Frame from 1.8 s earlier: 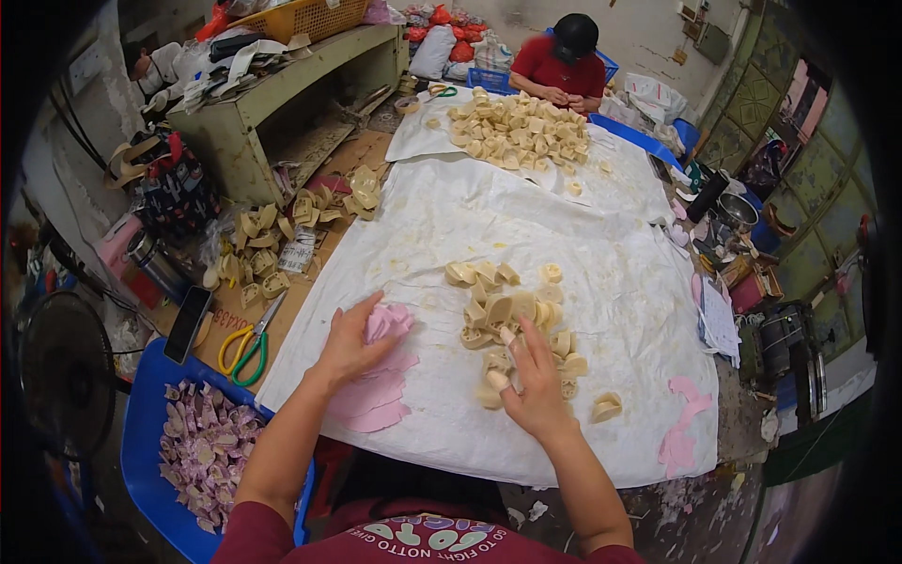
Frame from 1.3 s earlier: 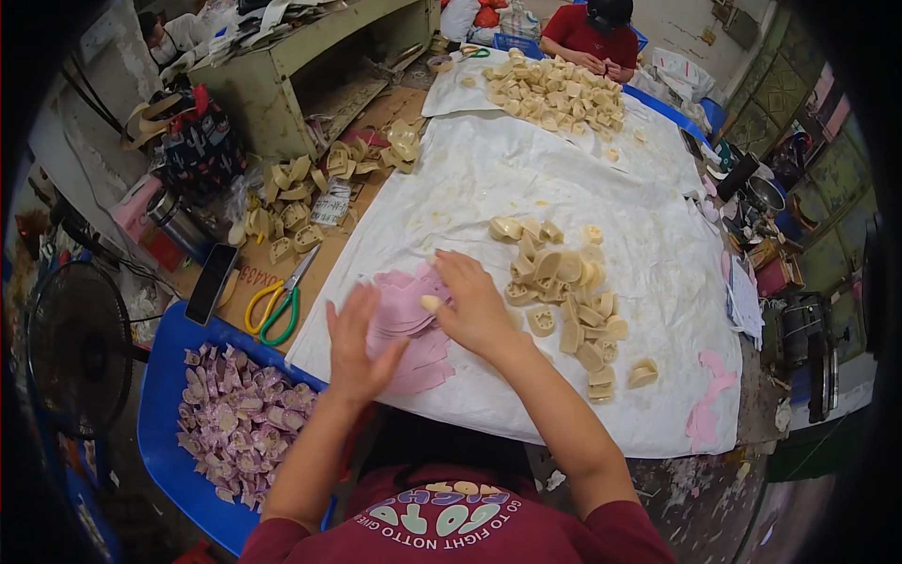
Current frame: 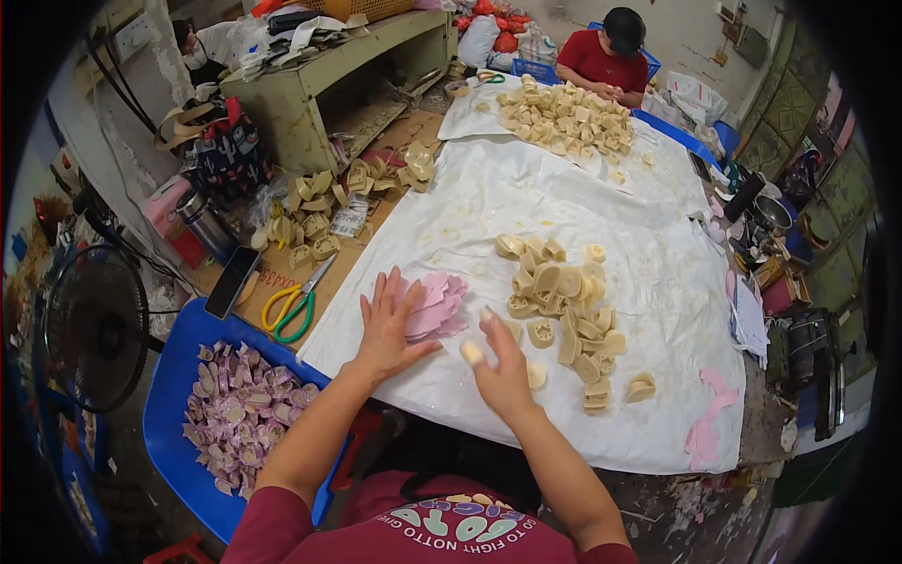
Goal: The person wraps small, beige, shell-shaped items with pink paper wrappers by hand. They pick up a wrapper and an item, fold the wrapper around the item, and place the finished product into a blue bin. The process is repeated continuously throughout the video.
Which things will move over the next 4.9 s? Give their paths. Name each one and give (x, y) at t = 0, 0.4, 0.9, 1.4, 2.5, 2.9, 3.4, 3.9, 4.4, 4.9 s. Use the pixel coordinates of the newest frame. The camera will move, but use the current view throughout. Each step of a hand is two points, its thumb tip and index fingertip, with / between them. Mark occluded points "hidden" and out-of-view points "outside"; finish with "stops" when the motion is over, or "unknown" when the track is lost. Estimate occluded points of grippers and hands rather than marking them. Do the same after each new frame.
stack of pink wrappers: (431, 306) (442, 342) (413, 349) (398, 358) (430, 332) stops
beige shell-shaped piece: (536, 375) (536, 375) (536, 375) (536, 375) (550, 389) (489, 380) (473, 387) (484, 371) (491, 376) (485, 370)
pink wrapper: hidden hidden hidden (414, 338) (436, 334) (452, 349) (441, 360) (462, 361) (484, 363) (454, 374)
left hand: (438, 345)/(422, 287) (447, 391)/(436, 338) (424, 412)/(426, 387) (427, 419)/(430, 400) (436, 330)/(448, 320) (438, 336)/(462, 328) (438, 354)/(465, 335) (452, 357)/(468, 342) (460, 370)/(474, 358) (471, 343)/(484, 333)
right hand: (470, 352)/(483, 320) (456, 356)/(467, 330) (430, 364)/(427, 354) (439, 363)/(436, 351) (545, 400)/(551, 381) (497, 394)/(508, 357) (483, 396)/(491, 373) (500, 387)/(505, 368) (510, 391)/(511, 374) (489, 377)/(495, 360)

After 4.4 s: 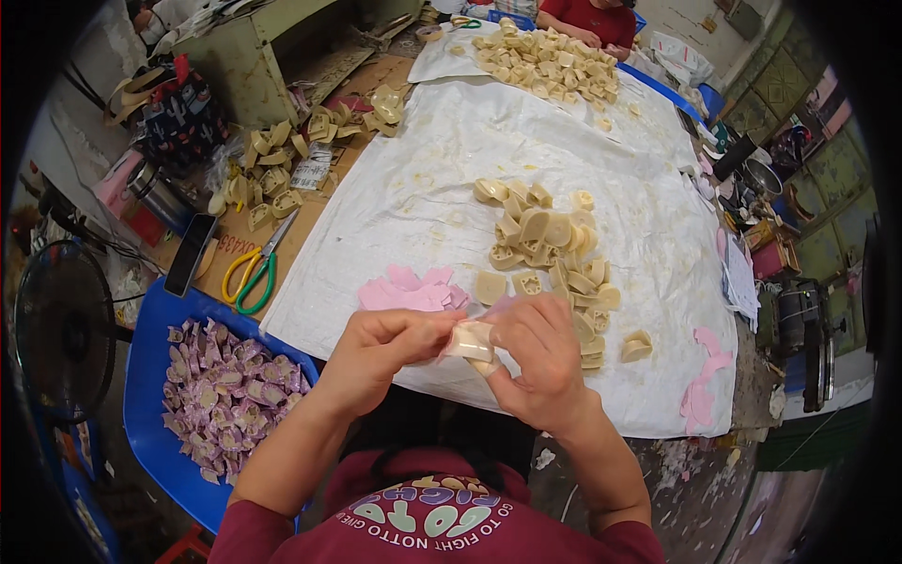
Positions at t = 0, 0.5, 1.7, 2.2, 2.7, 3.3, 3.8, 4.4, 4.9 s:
beige shell-shaped piece: (472, 340) (464, 334) (466, 374) (468, 323) (473, 312) (460, 336) (446, 315) (433, 333) (453, 352)
pink wrapper: (462, 324) (429, 339) (488, 352) (466, 319) (472, 309) (452, 328) (441, 313) (429, 328) (443, 344)
left hand: (436, 336)/(451, 320) (446, 303)/(461, 291) (450, 394)/(450, 383) (456, 340)/(461, 336) (462, 325)/(457, 320) (463, 336)/(452, 327) (420, 306)/(449, 271) (423, 297)/(420, 255) (431, 352)/(422, 260)
right hand: (496, 357)/(495, 338) (470, 342)/(475, 321) (533, 353)/(507, 338) (482, 348)/(487, 315) (477, 334)/(473, 316) (478, 338)/(474, 326) (471, 336)/(484, 284) (436, 338)/(433, 289) (457, 366)/(439, 304)

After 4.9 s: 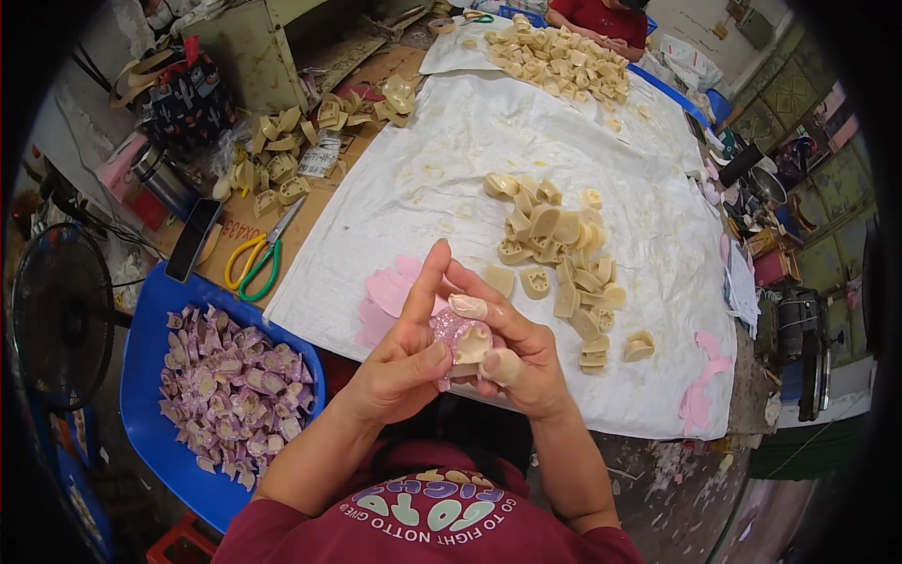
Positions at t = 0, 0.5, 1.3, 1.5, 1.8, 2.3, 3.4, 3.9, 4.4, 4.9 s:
beige shell-shaped piece: (468, 345) (458, 332) (472, 332) (477, 331) (475, 324) (473, 343) hidden hidden hidden hidden
pink wrapper: (455, 337) (465, 328) (472, 327) (477, 327) (475, 319) (477, 333) hidden hidden hidden hidden
beige shell-shaped piece: (498, 281) (498, 281) (498, 281) (498, 281) (498, 281) (498, 281) hidden (500, 283) (471, 337) (451, 348)
pink wrapper: hidden hidden hidden hidden hidden hidden (446, 261) (398, 287) (436, 294) (426, 311)
left hand: (449, 344)/(438, 251) (457, 354)/(469, 265) (479, 346)/(465, 309) (487, 341)/(464, 308) (490, 341)/(468, 308) (470, 333)/(482, 306) (417, 358)/(411, 329) (379, 278)/(399, 268) (410, 284)/(438, 273) (416, 316)/(449, 290)
right hand: (472, 359)/(456, 296) (493, 318)/(474, 294) (499, 319)/(485, 304) (505, 320)/(488, 301) (496, 325)/(485, 297) (489, 345)/(471, 356) (484, 278)/(481, 273) (511, 295)/(521, 280) (473, 352)/(488, 318) (465, 357)/(474, 331)

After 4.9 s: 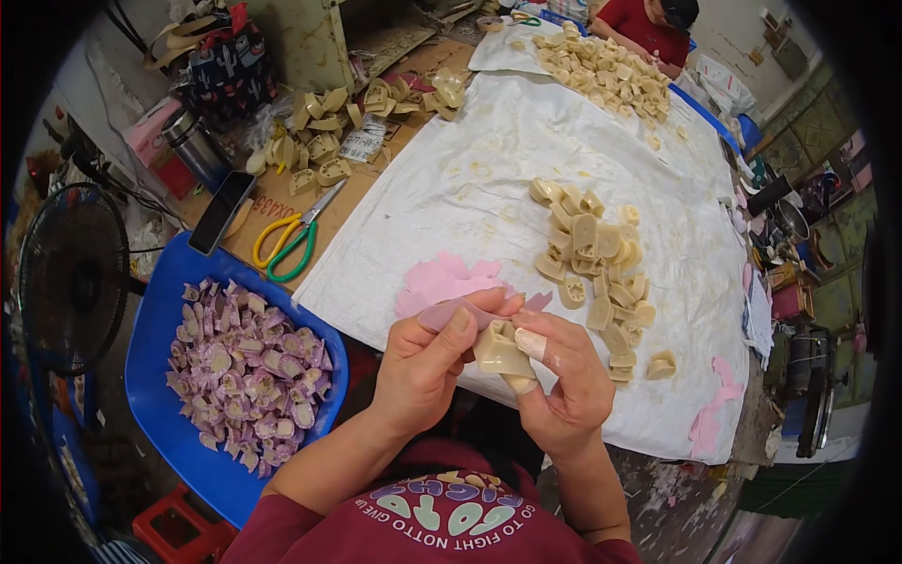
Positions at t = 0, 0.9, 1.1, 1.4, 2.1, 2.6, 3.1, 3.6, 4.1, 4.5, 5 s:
beige shell-shaped piece: (502, 351) (511, 349) (506, 349) (526, 348) (512, 346) (528, 382) (532, 332) (516, 354) (515, 322) (500, 348) (485, 337)
pink wrapper: (476, 310) (502, 331) (500, 332) (503, 349) (494, 341) (539, 363) (527, 329) (502, 337) (507, 306) (496, 336) (488, 326)
left hand: (468, 315)/(499, 292) (484, 341)/(498, 327) (497, 347)/(510, 325) (499, 330)/(515, 319) (484, 361)/(492, 342) (492, 390)/(514, 388) (508, 345)/(517, 338) (514, 345)/(510, 328) (503, 314)/(499, 280) (479, 310)/(498, 273) (480, 304)/(492, 262)
right hand: (509, 361)/(526, 336) (521, 360)/(530, 344) (521, 364)/(521, 349) (523, 356)/(532, 339) (509, 376)/(518, 328) (578, 372)/(559, 359) (536, 354)/(540, 328) (536, 358)/(535, 343) (531, 336)/(540, 325) (516, 344)/(501, 301) (496, 348)/(483, 308)

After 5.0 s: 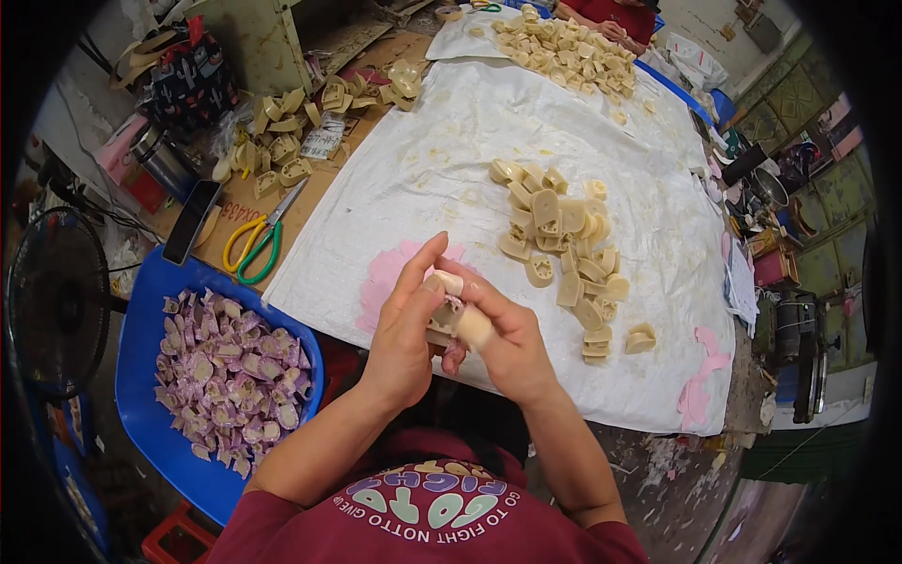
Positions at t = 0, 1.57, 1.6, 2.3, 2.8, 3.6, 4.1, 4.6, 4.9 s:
beige shell-shaped piece: (443, 319) (479, 332) (478, 334) (479, 326) (471, 301) (487, 305) (474, 305) (209, 302) hidden
pink wrapper: (448, 309) (488, 319) (480, 329) (479, 324) (471, 297) (481, 299) (472, 299) (209, 299) hidden
left hand: (436, 287)/(449, 245) (464, 349)/(493, 260) (460, 347)/(503, 271) (476, 344)/(465, 310) (486, 315)/(456, 291) (478, 317)/(483, 266) (470, 320)/(469, 301) (210, 303)/(189, 281) (380, 318)/(367, 288)
right hand: (458, 330)/(442, 291) (501, 305)/(479, 293) (497, 310)/(477, 299) (508, 310)/(492, 291) (498, 299)/(485, 271) (513, 286)/(490, 330) (493, 306)/(489, 295) (474, 328)/(480, 300) (430, 288)/(430, 275)

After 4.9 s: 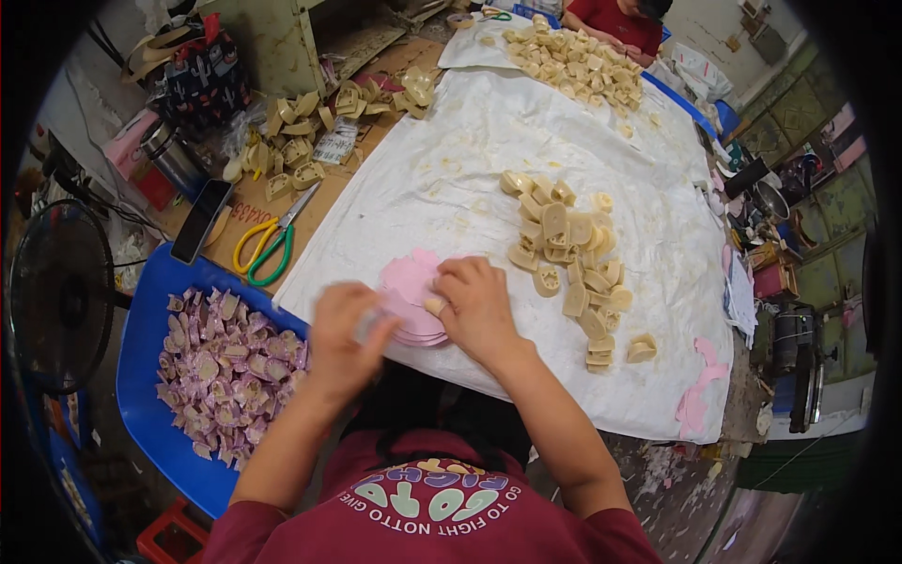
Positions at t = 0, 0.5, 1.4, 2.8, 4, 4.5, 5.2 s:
beige shell-shaped piece: (547, 281) (547, 281) (547, 281) (453, 327) (493, 326) (487, 326) (496, 331)
pink wrapper: hidden (423, 275) (433, 283) (465, 275) (472, 304) (475, 319) (474, 330)
left hand: (391, 325)/(379, 296) (430, 352)/(435, 331) (419, 340)/(416, 323) (442, 263)/(467, 253) (464, 305)/(481, 293) (462, 325)/(473, 319) (466, 318)/(487, 295)
right hand: (440, 297)/(441, 285) (444, 296)/(444, 287) (450, 316)/(449, 312) (460, 347)/(471, 306) (513, 344)/(522, 323) (511, 350)/(510, 328) (492, 345)/(497, 324)

